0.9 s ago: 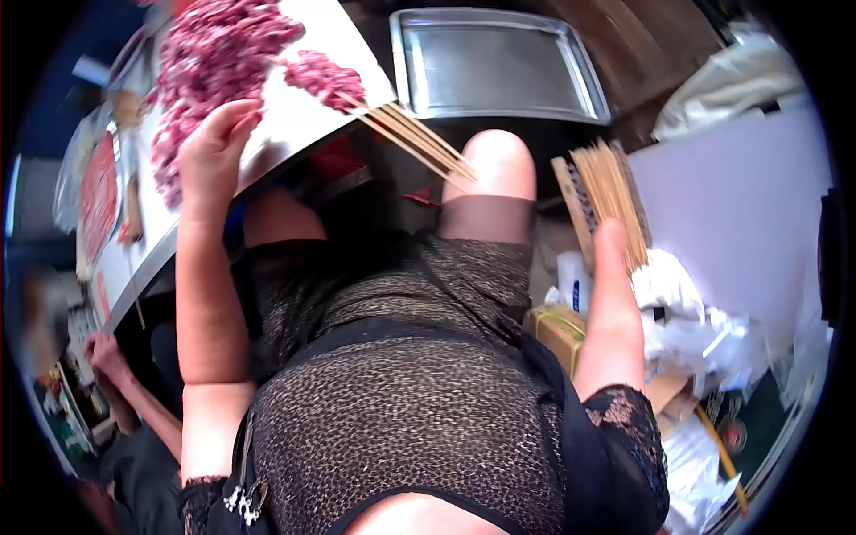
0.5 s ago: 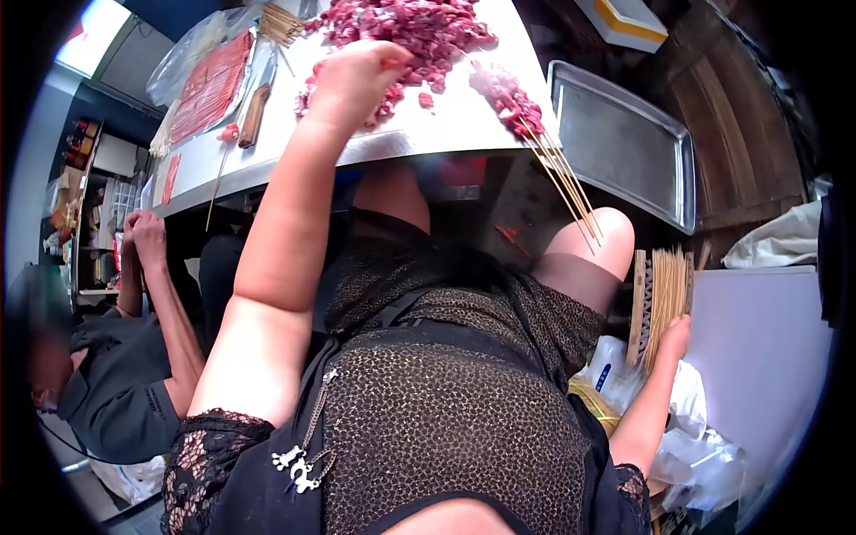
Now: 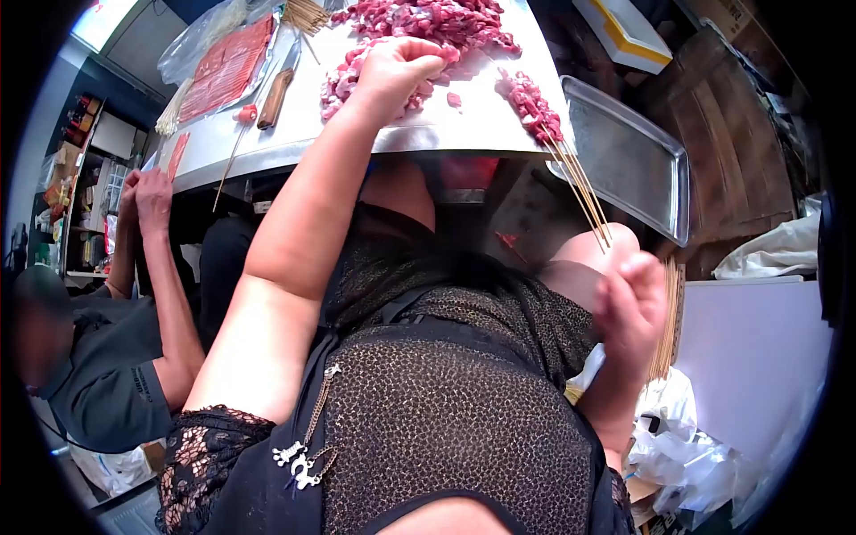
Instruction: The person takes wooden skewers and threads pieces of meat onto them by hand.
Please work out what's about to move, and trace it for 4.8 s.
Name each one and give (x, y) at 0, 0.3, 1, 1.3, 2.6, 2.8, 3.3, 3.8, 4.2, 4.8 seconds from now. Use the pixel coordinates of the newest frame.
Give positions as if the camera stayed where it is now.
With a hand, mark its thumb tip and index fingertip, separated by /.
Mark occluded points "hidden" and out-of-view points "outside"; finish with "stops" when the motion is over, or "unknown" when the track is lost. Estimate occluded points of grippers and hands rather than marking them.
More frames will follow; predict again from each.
bunch of wooden skewers: hidden (492, 118) (506, 141) (513, 150) (523, 159) (527, 167) (521, 150) (546, 121) (544, 121) (470, 112)
single wooden skewer: hidden (448, 130) (458, 149) (468, 159) (471, 161) (475, 165) (471, 160) (479, 127) (477, 121) (432, 127)
red meat piece: (449, 55) (405, 69) (414, 84) (420, 90) (436, 96) (443, 102) (444, 104) (479, 131) (482, 131) (440, 137)
left hand: (441, 60)/(447, 56) (402, 79)/(409, 70) (405, 82)/(417, 81) (417, 93)/(432, 89) (422, 94)/(446, 95) (431, 97)/(456, 103) (428, 96)/(449, 91) (474, 133)/(496, 135) (390, 115)/(382, 109) (372, 69)/(379, 75)
right hand: (611, 277)/(622, 270) (495, 210)/(487, 191) (506, 231)/(499, 212) (518, 236)/(511, 218) (506, 240)/(505, 219) (506, 243)/(500, 221) (499, 231)/(491, 211) (502, 198)/(492, 180) (508, 197)/(497, 180) (475, 187)/(466, 176)

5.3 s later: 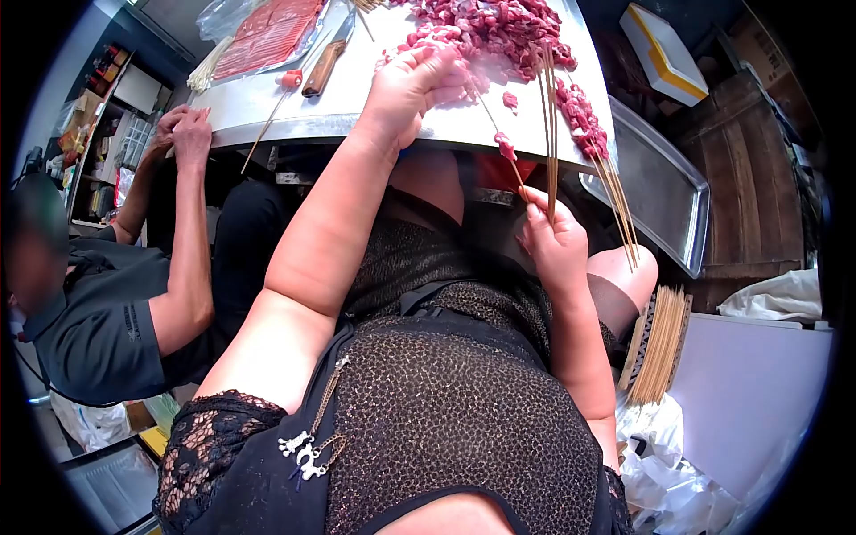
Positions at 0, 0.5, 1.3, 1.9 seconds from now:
bunch of wooden skewers: (550, 131) (559, 141) (554, 147) (559, 149)
single wooden skewer: (499, 134) (502, 140) stops
pale fatty meat piece: (455, 59) (455, 63) (486, 77) (477, 82)
left hand: (446, 54)/(450, 53) (456, 64)/(450, 58) (493, 100)/(492, 82) (457, 73)/(493, 83)

